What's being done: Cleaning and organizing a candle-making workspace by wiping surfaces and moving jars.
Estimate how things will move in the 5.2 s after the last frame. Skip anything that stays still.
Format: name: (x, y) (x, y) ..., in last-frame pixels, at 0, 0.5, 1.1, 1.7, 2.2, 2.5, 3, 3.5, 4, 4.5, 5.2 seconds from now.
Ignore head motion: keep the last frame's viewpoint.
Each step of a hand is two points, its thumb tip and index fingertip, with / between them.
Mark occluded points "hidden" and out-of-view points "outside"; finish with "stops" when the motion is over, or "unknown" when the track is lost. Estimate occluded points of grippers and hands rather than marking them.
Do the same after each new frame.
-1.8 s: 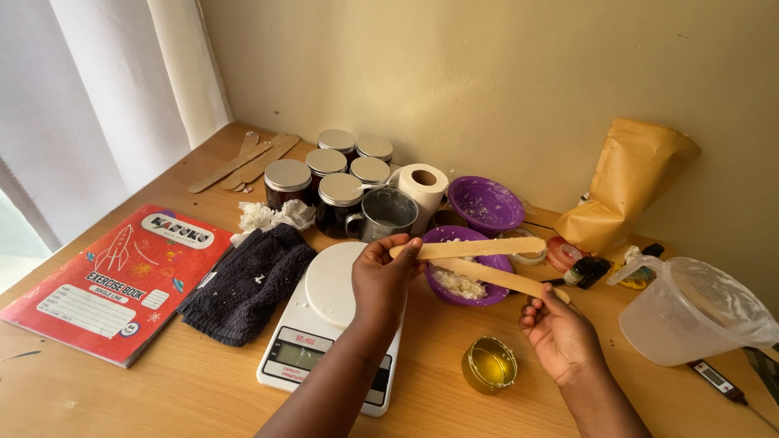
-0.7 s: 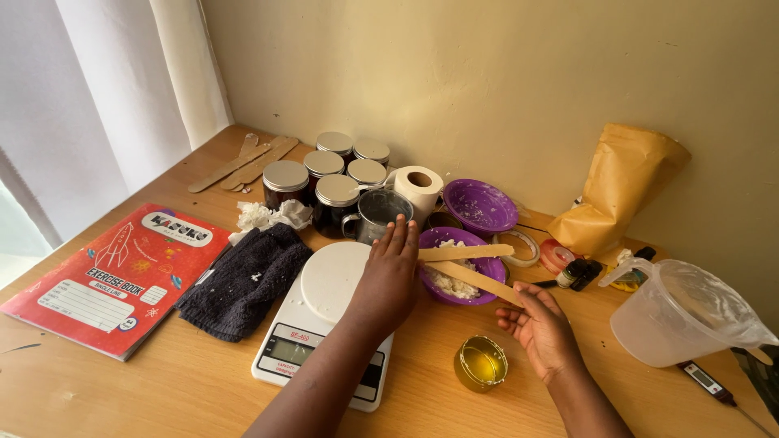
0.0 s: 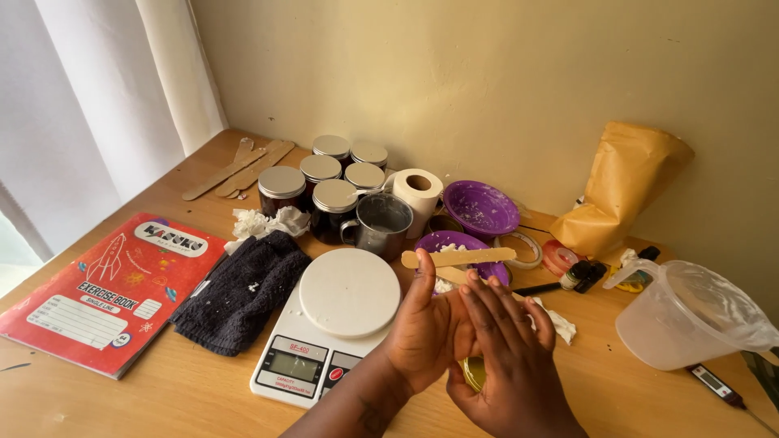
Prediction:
wooden craft stick: (453, 275) (453, 275) (453, 275) (453, 275) (453, 275) (453, 275) (453, 275) (453, 275) (453, 275) (453, 275) (491, 293)
purple bowl of white wax flakes: (458, 253) (458, 253) (458, 253) (458, 253) (458, 253) (458, 253) (458, 253) (458, 253) (458, 253) (458, 253) (467, 280)
small gold tin with waxy rim: (473, 371) (473, 371) (473, 371) (473, 371) (485, 367) (498, 373) (496, 315) (459, 263) (366, 227) (368, 229) (377, 232)
gold tin lid: hidden hidden hidden hidden hidden (528, 266) (564, 299) (574, 296) (562, 299) (574, 303) (574, 303)
left hand: (419, 252)/(510, 290) (541, 350)/(501, 370) (429, 251)/(431, 245) (432, 262)/(441, 270) (480, 417)/(478, 341) (491, 409)/(497, 351) (498, 352)/(499, 292) (473, 287)/(437, 246) (394, 238)/(344, 224) (393, 244)/(346, 227) (402, 249)/(353, 227)
right hand: (454, 370)/(465, 292) (483, 351)/(488, 314) (508, 309)/(502, 326) (565, 284)/(561, 282) (503, 273)/(508, 283) (544, 265)/(545, 267) (582, 297)/(578, 298) (592, 302)/(595, 297) (529, 301)/(553, 275) (500, 296)/(497, 298) (513, 294)/(511, 289)

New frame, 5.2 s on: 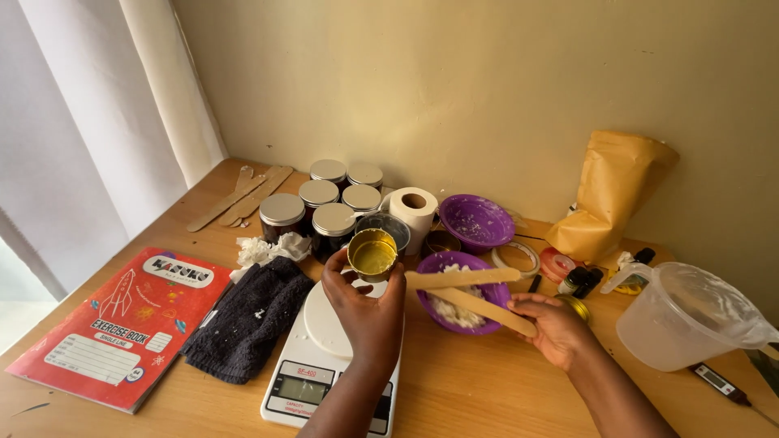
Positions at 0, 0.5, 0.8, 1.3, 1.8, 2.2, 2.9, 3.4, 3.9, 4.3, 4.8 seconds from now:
wooden craft stick: (463, 277) (489, 347) (420, 294) stops
wooden craft stick: (483, 309) (523, 379) (449, 321) stops
purple bowl of white wax flakes: (463, 294) (497, 366) (457, 312) stops
small gold tin with waxy rim: (372, 254) (367, 249) (380, 249) (420, 258) (520, 344) (513, 347) (462, 298) (383, 257) (376, 253) (375, 255) (384, 254)
gold tin lid: (577, 309) (577, 309) (576, 305) (574, 299) (493, 356) (496, 365) (454, 318) (380, 276) (375, 272) (374, 274) (381, 271)
larger gold tin: (439, 243) (439, 243) (439, 243) (439, 243) (439, 243) (439, 243) (439, 243) (439, 243) (428, 247) (420, 250) (446, 229)
left hand: (397, 269)/(349, 250) (393, 263)/(346, 248) (405, 267)/(358, 244) (438, 283)/(401, 243) (514, 383)/(507, 308) (494, 381)/(502, 302) (399, 265)/(468, 288) (323, 262)/(379, 253) (318, 261)/(369, 249) (320, 259)/(369, 247) (328, 256)/(381, 245)
right hand: (511, 304)/(509, 299) (558, 362)/(552, 354) (547, 300)/(538, 299) (554, 309)/(589, 279) (496, 378)/(556, 308) (497, 379)/(557, 311) (492, 316)/(502, 267) (442, 255)/(443, 254) (421, 261)/(433, 251) (414, 265)/(425, 251) (452, 217)/(480, 217)

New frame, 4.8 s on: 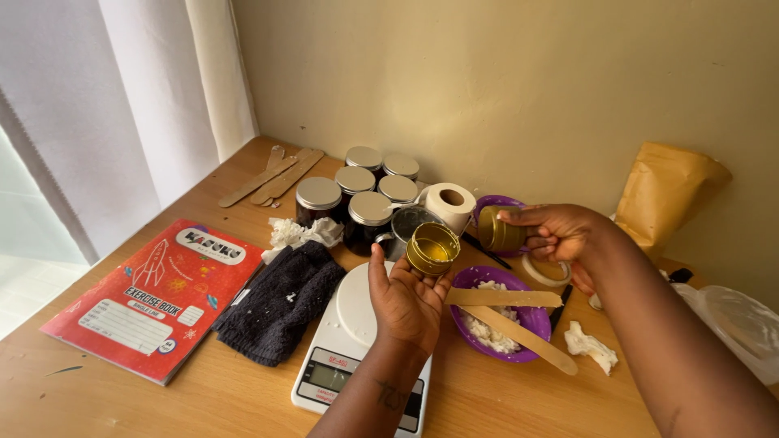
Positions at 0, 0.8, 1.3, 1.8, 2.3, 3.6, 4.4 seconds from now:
small gold tin with waxy rim: (432, 248) (461, 263) (437, 250) (446, 251) (466, 263) (493, 263) (484, 261)
larger gold tin: (500, 229) (453, 314) (432, 297) (437, 301) (450, 315) (480, 314) (476, 313)
clear plastic measuring jug: (738, 331) (738, 331) (738, 331) (738, 331) (722, 344) (669, 247) (595, 191)
left hand: (373, 244)/(424, 238) (425, 266)/(459, 266) (396, 255)/(437, 251) (396, 255)/(442, 251) (412, 263)/(461, 264) (440, 266)/(482, 259) (434, 263)/(475, 262)
right hand: (498, 216)/(527, 219) (463, 347)/(458, 310) (538, 292)/(511, 293) (595, 310)/(595, 295) (766, 359)/outside (728, 276)/(768, 253) (606, 196)/(622, 171)

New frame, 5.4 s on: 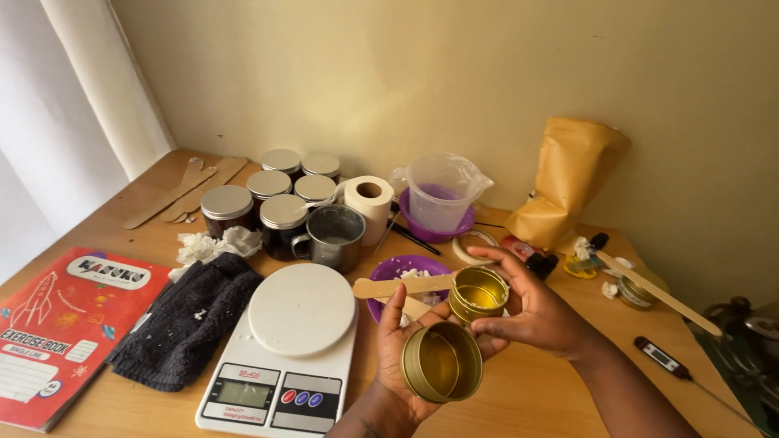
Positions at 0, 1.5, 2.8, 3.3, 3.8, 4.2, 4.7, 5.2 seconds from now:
small gold tin with waxy rim: (478, 294) (578, 285) stops
larger gold tin: (442, 361) (588, 338) (611, 315) stops
small crumpled white tissue: (511, 320) (511, 320) (546, 314) (502, 319) (526, 320) (403, 283) (180, 239) hidden
dark terry cloth: (186, 321) (186, 321) (186, 321) (186, 321) (186, 321) (186, 321) (186, 321) (166, 307)
left hand: (403, 283)/(478, 286) (535, 301)/(596, 310) unknown
right hand: (473, 327)/(470, 251) (581, 361)/(583, 294) (561, 319)/(542, 304) (507, 325)/(502, 304) (522, 319)/(524, 307) (431, 294)/(429, 269) (256, 291)/(255, 289) (211, 262)/(202, 250)

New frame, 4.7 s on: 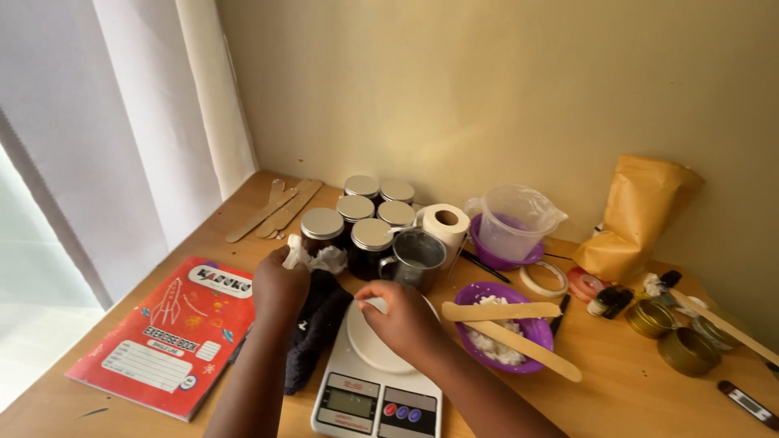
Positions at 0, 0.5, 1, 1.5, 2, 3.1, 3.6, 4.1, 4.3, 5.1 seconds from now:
dark terry cloth: (315, 326) (296, 311) (319, 278) (311, 271) (314, 260) (291, 240) (295, 240) (299, 241) (299, 238) (315, 196)
left hand: (298, 269)/(287, 249) (302, 259)/(295, 252) (310, 258)/(305, 276) (315, 228)/(307, 231) (325, 212)/(311, 220) (332, 154)/(320, 157) (339, 141)/(319, 166) (328, 151)/(318, 153) (286, 170)/(292, 110) (228, 73)/(214, 86)
right hand: (362, 303)/(357, 301) (321, 274)/(316, 263) (344, 245)/(348, 227) (320, 284)/(312, 269) (304, 333)/(304, 341) (330, 265)/(316, 234) (263, 257)/(322, 178) (355, 202)/(353, 197) (374, 198)/(366, 191) (403, 139)/(403, 133)

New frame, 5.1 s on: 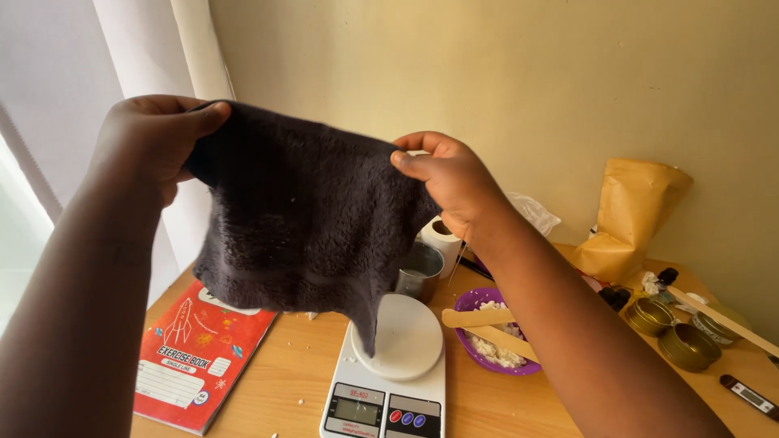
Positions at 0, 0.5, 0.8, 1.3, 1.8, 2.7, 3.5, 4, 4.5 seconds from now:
wooden craft stick: (484, 318) (484, 318) (484, 318) (484, 318) (484, 318) (484, 318) (484, 318) (627, 291) (726, 305)
wooden craft stick: (505, 342) (505, 342) (505, 342) (505, 342) (505, 342) (505, 342) (505, 342) (526, 331) (620, 338)
purple bowl of white wax flakes: (493, 333) (493, 333) (493, 333) (493, 333) (493, 333) (493, 333) (506, 322) (518, 313) (611, 320)
dark terry cloth: (313, 217) (414, 286) (525, 334) outside outside (660, 431) (624, 389) (581, 374) (497, 349)
left hand: (231, 108)/(218, 120) (466, 144)/(436, 136) (562, 252)/(615, 180) outside outside outside/(567, 422) (496, 339)/(456, 317) (498, 338)/(481, 307) (584, 326)/(559, 305)
right hand: (393, 159)/(394, 153) (495, 181)/(459, 136) (678, 260)/(609, 167) outside outside (657, 409)/(718, 435) (601, 381)/(620, 351) (548, 352)/(538, 319) (510, 419)/(516, 397)

